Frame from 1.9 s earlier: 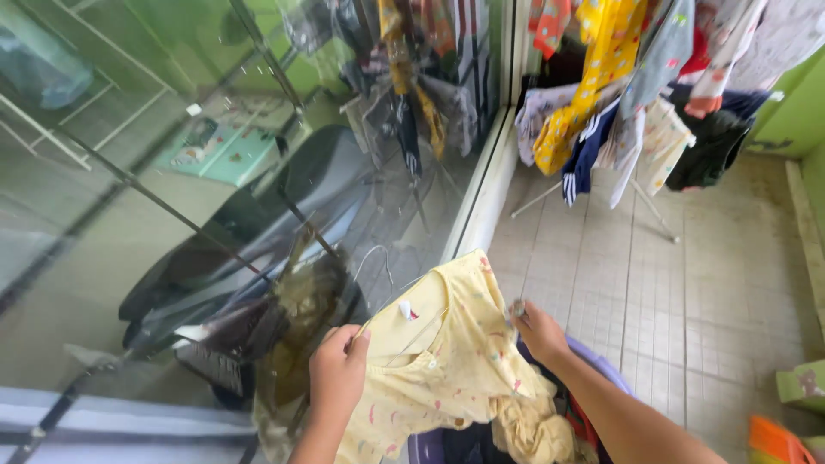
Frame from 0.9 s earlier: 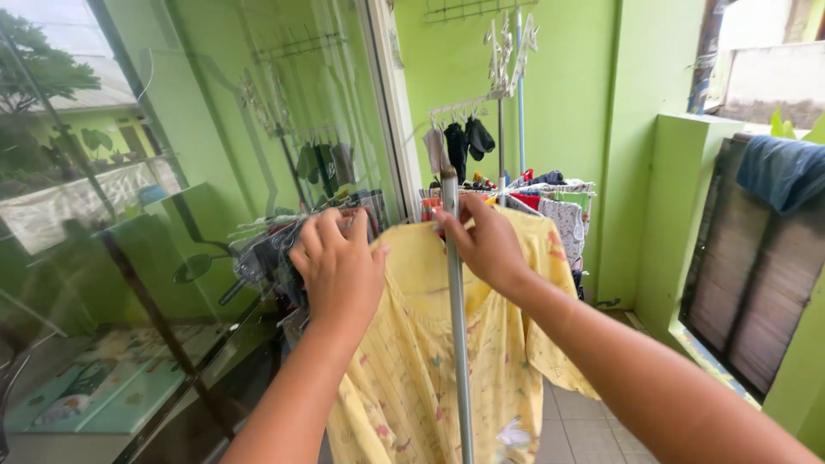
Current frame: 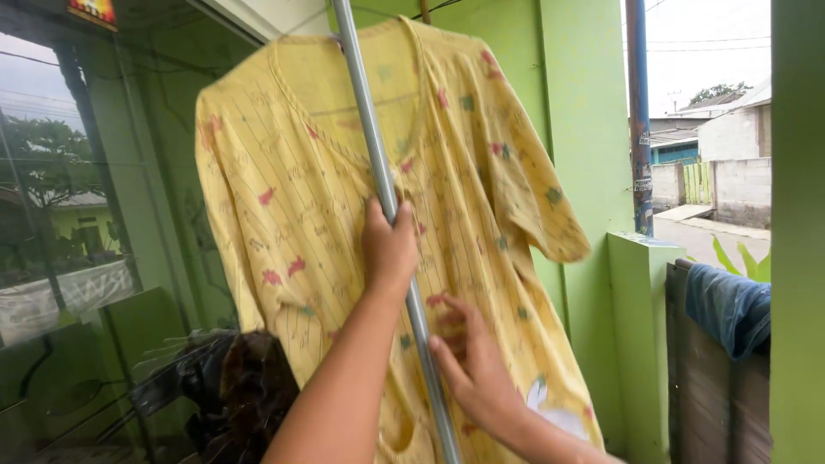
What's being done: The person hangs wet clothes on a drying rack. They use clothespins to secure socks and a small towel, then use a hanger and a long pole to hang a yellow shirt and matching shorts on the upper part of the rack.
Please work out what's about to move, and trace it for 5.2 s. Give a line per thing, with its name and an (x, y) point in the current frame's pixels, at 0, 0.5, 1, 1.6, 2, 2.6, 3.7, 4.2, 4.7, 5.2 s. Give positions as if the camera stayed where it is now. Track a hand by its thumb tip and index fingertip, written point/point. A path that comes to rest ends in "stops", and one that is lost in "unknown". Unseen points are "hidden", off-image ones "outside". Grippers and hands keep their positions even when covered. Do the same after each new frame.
yellow bunny-print shirt: (393, 245) (433, 198) (479, 147) (503, 129) (468, 113) (437, 114) (432, 138) (432, 138) hidden hidden
thin wire hanger: (338, 32) outside (467, 33) (455, 43) (449, 48) hidden hidden hidden hidden hidden
long gray pole: (397, 245) (472, 182) (502, 150) (508, 130) (479, 110) (476, 108) (474, 166) (414, 206) (331, 283) outside
left hand: (403, 205)/(405, 208) (450, 188)/(439, 186) (435, 209)/(425, 203) (478, 190)/(474, 177) (452, 178)/(448, 169) (408, 163)/(407, 159) (399, 192)/(383, 185) (403, 199)/(392, 197) (309, 259)/(313, 255) outside
right hand: (432, 339)/(432, 304) (491, 263)/(491, 249) (498, 172)/(504, 156) (499, 139)/(504, 123) (473, 117)/(478, 102) (464, 112)/(465, 102) (462, 144)/(462, 143) (429, 159)/(422, 162) (353, 208)/(341, 218) outside

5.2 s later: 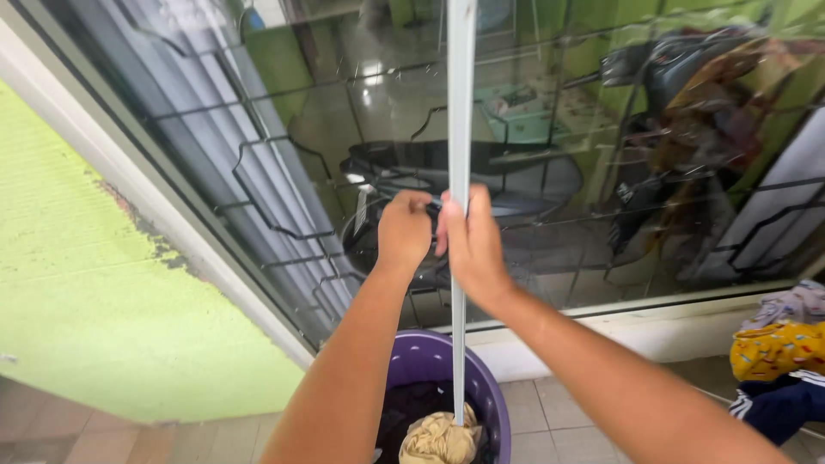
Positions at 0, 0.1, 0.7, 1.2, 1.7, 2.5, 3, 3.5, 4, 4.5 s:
long gray pole: (459, 213) (422, 218) (381, 196) (435, 244) (428, 237) (439, 283) (456, 294) (455, 422) stops
yellow patterned shorts: (438, 441) (438, 441) (438, 441) (438, 441) (438, 441) (439, 450) (437, 432) (451, 390) (416, 365) (409, 368)
left hand: (416, 205)/(428, 201) (408, 234)/(417, 233) (425, 276)/(436, 276) (446, 322)/(454, 318) (458, 321)/(457, 321) (445, 353)/(443, 344) (461, 361)/(462, 348) (431, 422)/(444, 370) (453, 337)/(458, 351) (480, 335)/(492, 321)
right hand: (455, 203)/(443, 203) (430, 235)/(426, 234) (433, 292)/(442, 292) (469, 283)/(482, 294) (452, 280)/(457, 282) outside/(449, 461) (462, 422)/(459, 428) (487, 388)/(477, 394) (430, 371)/(477, 353) (501, 322)/(516, 313)

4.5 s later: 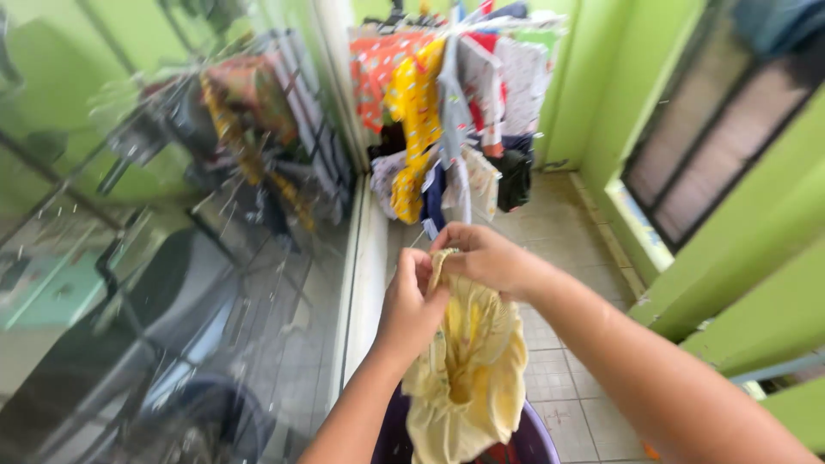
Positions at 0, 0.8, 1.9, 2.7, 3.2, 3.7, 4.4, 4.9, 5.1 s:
yellow patterned shorts: (467, 367) outside outside outside outside outside outside hidden hidden
left hand: (446, 284)/(433, 272) outside outside/(764, 439) (765, 248)/(736, 242) unknown
right hand: (436, 264)/(428, 253) (749, 215)/(716, 222) outside outside outside outside unknown

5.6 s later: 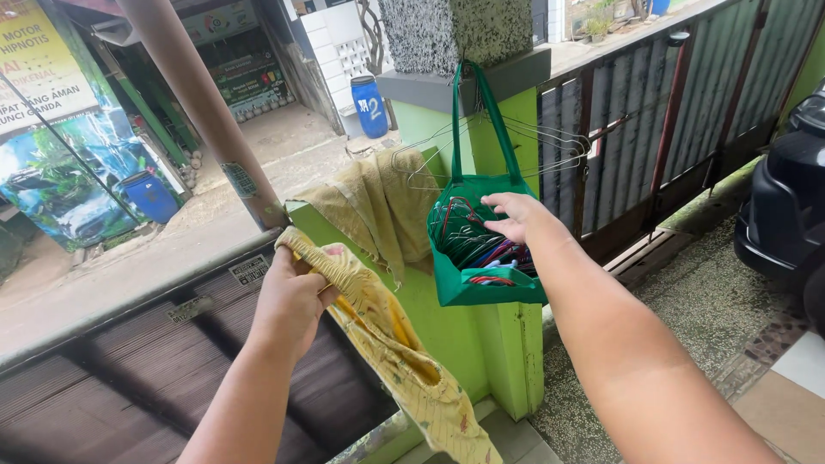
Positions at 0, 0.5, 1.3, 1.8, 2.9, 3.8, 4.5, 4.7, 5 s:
yellow patterned shorts: (393, 348) (398, 340) outside outside outside outside hidden hidden hidden
thin wire hanger: (522, 144) (507, 139) (259, 343) outside (110, 377) outside hidden hidden hidden
left hand: (330, 284)/(310, 236) (364, 243)/(332, 231) (137, 366)/(91, 374) outside (181, 415)/(177, 408) outside unknown
right hand: (483, 199)/(502, 199) (500, 150)/(496, 141) (237, 303)/(227, 307) outside (87, 363)/(83, 368) outside unknown

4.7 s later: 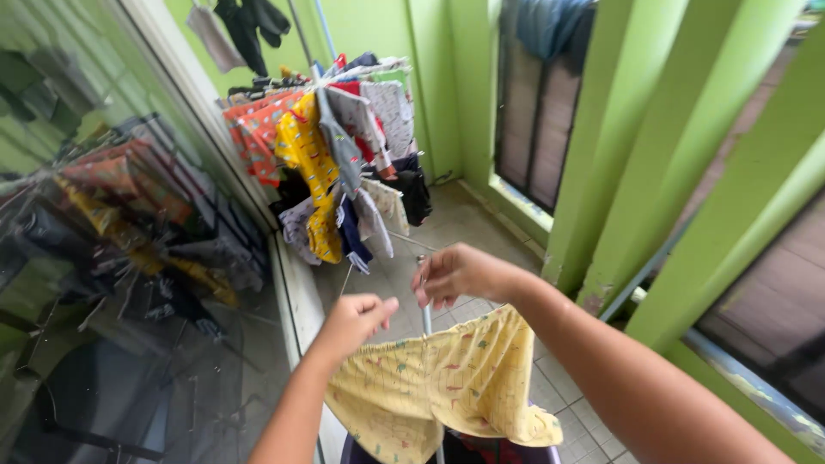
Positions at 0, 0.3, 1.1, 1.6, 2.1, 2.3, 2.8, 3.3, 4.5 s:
long gray pole: (427, 320) (420, 284) (378, 263) (342, 220) (359, 124) (395, 85) outside outside outside
yellow patterned shorts: (436, 384) (417, 368) (370, 315) (356, 248) (382, 169) (393, 119) outside outside outside
thin wire hanger: (415, 264) (375, 336) (293, 280) (293, 171) (283, 28) outside outside outside hidden
left hand: (394, 303)/(387, 331) (355, 347)/(349, 372) (277, 303)/(290, 322) (278, 198)/(286, 221) (255, 74)/(212, 18) (376, 102)/(375, 89) outside outside outside
right hand: (422, 294)/(417, 288) (429, 289)/(427, 287) (373, 288)/(370, 286) (317, 243)/(327, 226) (293, 98)/(325, 88) (299, 26)/(324, 7) outside (456, 33)/(447, 7) outside

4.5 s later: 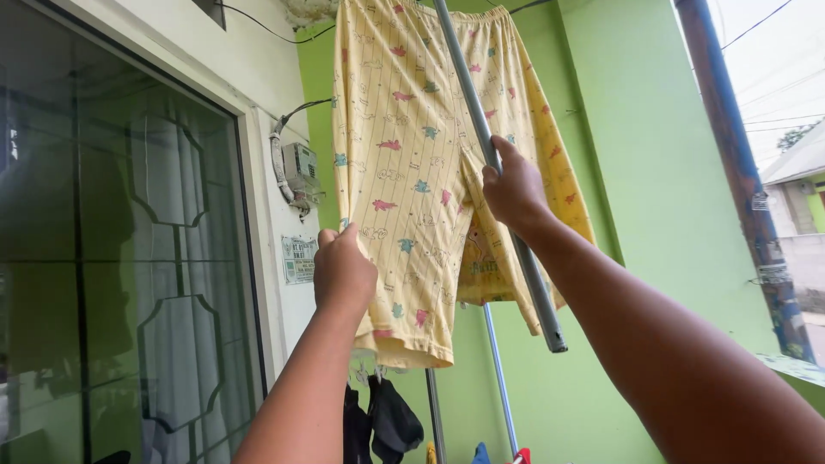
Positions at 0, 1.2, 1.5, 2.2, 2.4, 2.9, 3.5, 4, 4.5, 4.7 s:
long gray pole: (496, 168) (490, 205) (474, 245) (424, 300) (370, 347) hidden hidden hidden hidden hidden
yellow patterned shorts: (432, 180) (385, 212) (369, 222) (449, 253) (449, 253) hidden hidden hidden hidden hidden
left hand: (358, 262)/(349, 232) (304, 237)/(288, 225) (337, 286)/(294, 273) (378, 295)/(362, 296) (340, 309)/(350, 327) unknown
right hand: (486, 168)/(494, 137) (474, 187)/(481, 168) (462, 234)/(466, 231) (412, 253)/(409, 257) (363, 263)/(355, 268) unknown

